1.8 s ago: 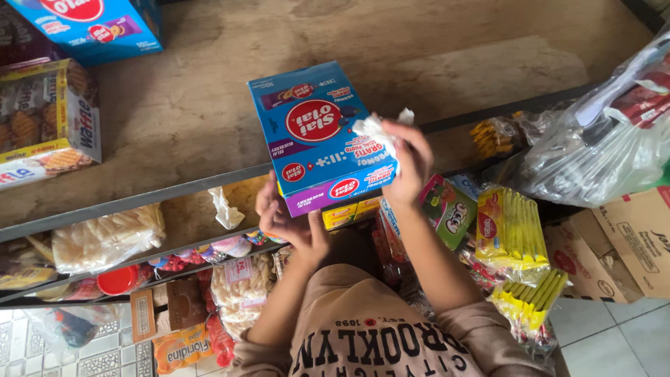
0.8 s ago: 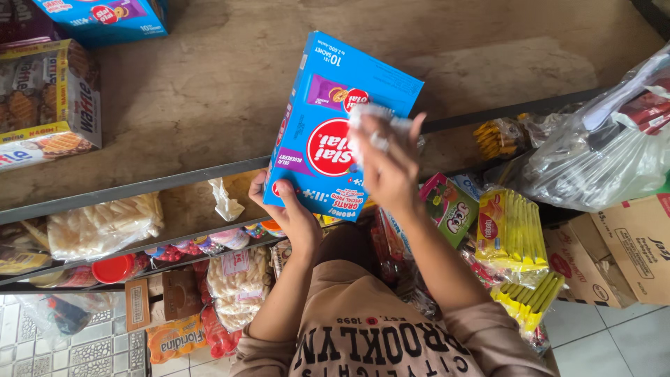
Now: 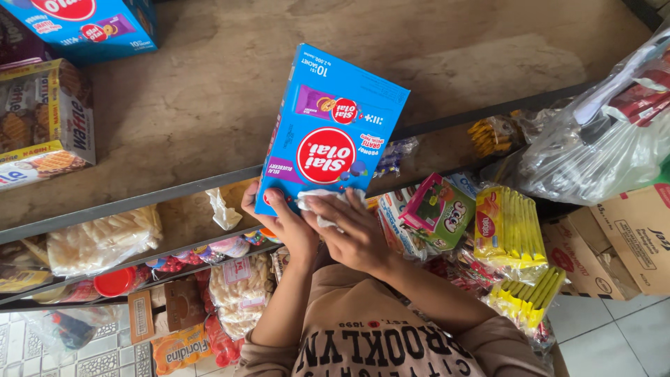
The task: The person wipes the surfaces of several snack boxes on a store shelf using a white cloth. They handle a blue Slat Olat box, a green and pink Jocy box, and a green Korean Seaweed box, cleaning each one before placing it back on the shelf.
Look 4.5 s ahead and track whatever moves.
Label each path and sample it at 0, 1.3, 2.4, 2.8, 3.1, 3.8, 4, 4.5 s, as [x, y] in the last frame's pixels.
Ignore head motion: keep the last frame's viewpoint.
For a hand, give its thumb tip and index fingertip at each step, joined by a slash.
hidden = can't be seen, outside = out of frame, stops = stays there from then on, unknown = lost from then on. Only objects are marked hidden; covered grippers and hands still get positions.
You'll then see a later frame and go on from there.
blue Slai O'lai box: [333, 136] [321, 137] [380, 181] [367, 212] [366, 211] [357, 195] [356, 195] [325, 205]
white wiping cloth: [325, 204] [354, 227] [454, 132] [417, 182] [437, 172] [319, 239] [325, 229] [382, 116]
left hand: [268, 195]/[260, 187] [278, 192]/[260, 188] [325, 229]/[306, 184] [356, 233]/[330, 191] [361, 236]/[329, 202] [345, 231]/[325, 209] [346, 233]/[321, 211] [330, 234]/[280, 214]
right hand: [323, 223]/[306, 210] [359, 241]/[365, 211] [436, 154]/[465, 115] [404, 214]/[417, 169] [434, 184]/[437, 164] [330, 257]/[314, 242] [339, 242]/[324, 225] [391, 126]/[386, 105]

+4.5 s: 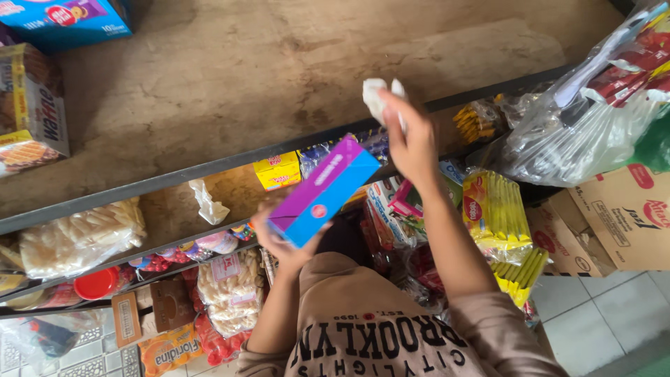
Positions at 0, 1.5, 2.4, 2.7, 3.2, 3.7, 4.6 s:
blue Slai O'lai box: [322, 193] [253, 29] [246, 20] [239, 7] [227, 3] [117, 54] [33, 37]
white wiping cloth: [381, 99] [357, 97] stops
left hand: [329, 222]/[278, 203] [222, 79]/[129, 65] [225, 41]/outside [216, 3]/outside [231, 1]/outside [171, 56]/outside [129, 78]/outside
right hand: [387, 113]/[382, 92] [315, 78]/outside [297, 13]/outside outside outside [162, 30]/outside [153, 79]/[135, 17]

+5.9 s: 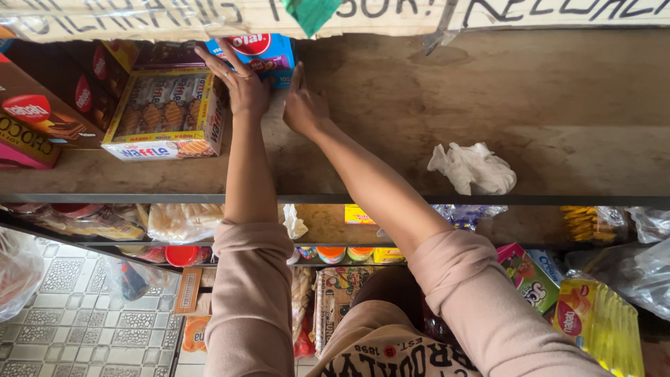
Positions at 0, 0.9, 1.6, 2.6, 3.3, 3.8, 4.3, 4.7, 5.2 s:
blue Slai O'lai box: [256, 54] [258, 58] [256, 54] [284, 64] stops
white wiping cloth: [473, 169] [473, 169] [473, 169] [473, 169] [473, 165] [515, 214] [529, 296] [530, 304] [514, 285]
green and pink Jooy box: [527, 278] [527, 278] [527, 278] [527, 278] [527, 278] [527, 278] [519, 290] [519, 287] [488, 278]
left hand: [266, 76]/[213, 39] [197, 82]/[162, 45] [242, 98]/[237, 70] [343, 159]/[344, 144] [427, 200]/[432, 185] [471, 232]/[475, 227] [492, 286]/[456, 264] [494, 294]/[466, 281] [464, 277]/[450, 266]
right hand: [287, 104]/[304, 60] [290, 105]/[305, 62] [289, 109]/[305, 63] [355, 159]/[353, 140] [446, 174]/[449, 155] [480, 229]/[484, 216] [523, 301]/[527, 290] [509, 307]/[514, 294] [503, 298]/[506, 282]

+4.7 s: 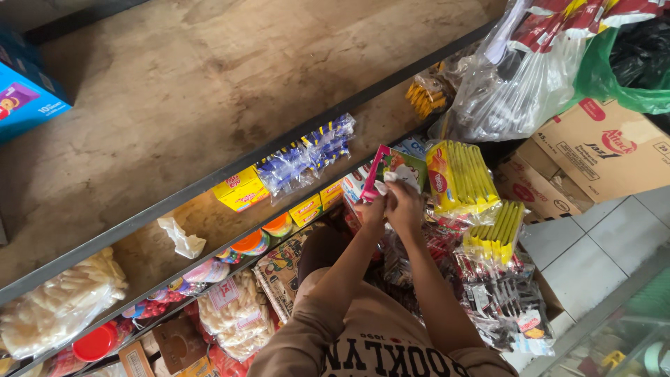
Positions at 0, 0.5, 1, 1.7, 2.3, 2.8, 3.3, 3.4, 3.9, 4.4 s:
white wiping cloth: [398, 183] [376, 179] [336, 173] [301, 173] [315, 190] [304, 201] [318, 178] [314, 180] [332, 218] [313, 190]
green and pink Jooy box: [393, 175] [364, 185] [327, 196] [307, 202] [303, 215] [313, 198] [303, 209] [310, 214] [288, 199] [315, 199]
left hand: [382, 192]/[361, 197] [350, 196]/[338, 194] [314, 199]/[309, 199] [284, 202]/[279, 203] [281, 211]/[265, 207] [279, 209]/[265, 205] [276, 213]/[259, 203] [282, 212]/[265, 202] [292, 218]/[256, 203] [320, 228]/[286, 203]
right hand: [391, 196]/[388, 183] [379, 193]/[373, 179] [343, 183]/[334, 170] [302, 195]/[288, 180] [326, 207]/[313, 193] [314, 235]/[293, 221] [327, 203]/[312, 185] [317, 204]/[300, 188] [349, 225]/[329, 215] [322, 223]/[295, 214]

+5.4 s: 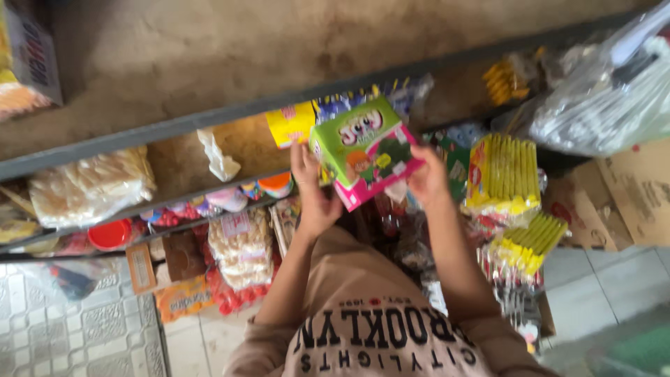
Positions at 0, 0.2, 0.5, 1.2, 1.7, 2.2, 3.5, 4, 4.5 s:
white wiping cloth: [398, 190] [389, 201] [409, 150] [356, 190] [367, 124] [347, 191] [376, 166] [373, 153] [373, 144]
green and pink Jooy box: [366, 152] [358, 167] [345, 178] [330, 165] [336, 185] [329, 158] [336, 155] [343, 165] [339, 163]
left hand: [340, 191]/[325, 160] [308, 173]/[295, 152] [319, 182]/[292, 157] [298, 173]/[278, 157] [318, 177]/[297, 159] [293, 174]/[275, 159] [341, 189]/[290, 158] [361, 202]/[322, 192] [361, 199]/[318, 191]
right hand: [416, 147]/[405, 140] [403, 175]/[398, 148] [410, 160]/[410, 145] [357, 219]/[343, 211] [362, 166]/[353, 148] [342, 220]/[329, 212] [385, 192]/[371, 178] [370, 186]/[356, 172] [368, 177]/[356, 160]

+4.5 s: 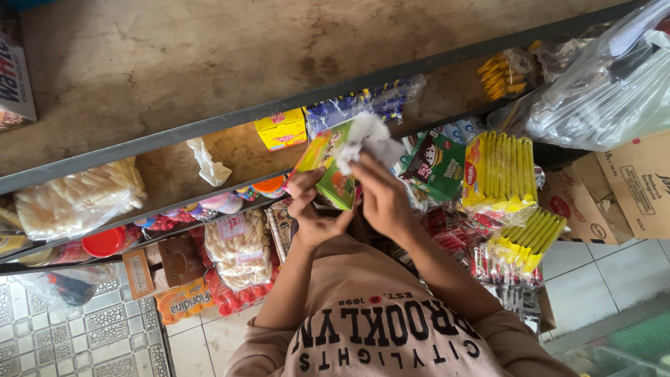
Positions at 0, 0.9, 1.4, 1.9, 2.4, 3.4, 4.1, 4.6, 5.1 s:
white wiping cloth: [367, 142] [340, 175] [359, 142] [361, 168] [369, 130] [384, 126] [340, 177] [242, 85] [197, 83]
green and pink Jooy box: [333, 163] [353, 149] [329, 166] [341, 162] [336, 172] [328, 175] [269, 177] [139, 49] [55, 37]
left hand: [357, 199]/[312, 194] [354, 205]/[302, 203] [352, 202]/[298, 204] [353, 201]/[296, 201] [350, 205]/[297, 203] [332, 219]/[265, 214] [255, 231]/[160, 211] [96, 88]/outside [93, 76]/outside
right hand: [363, 177]/[350, 160] [353, 211]/[339, 202] [358, 181]/[342, 163] [364, 204]/[350, 196] [364, 170]/[352, 150] [395, 151]/[384, 136] [330, 177]/[332, 144] [217, 70]/[219, 38] [166, 68]/[163, 39]

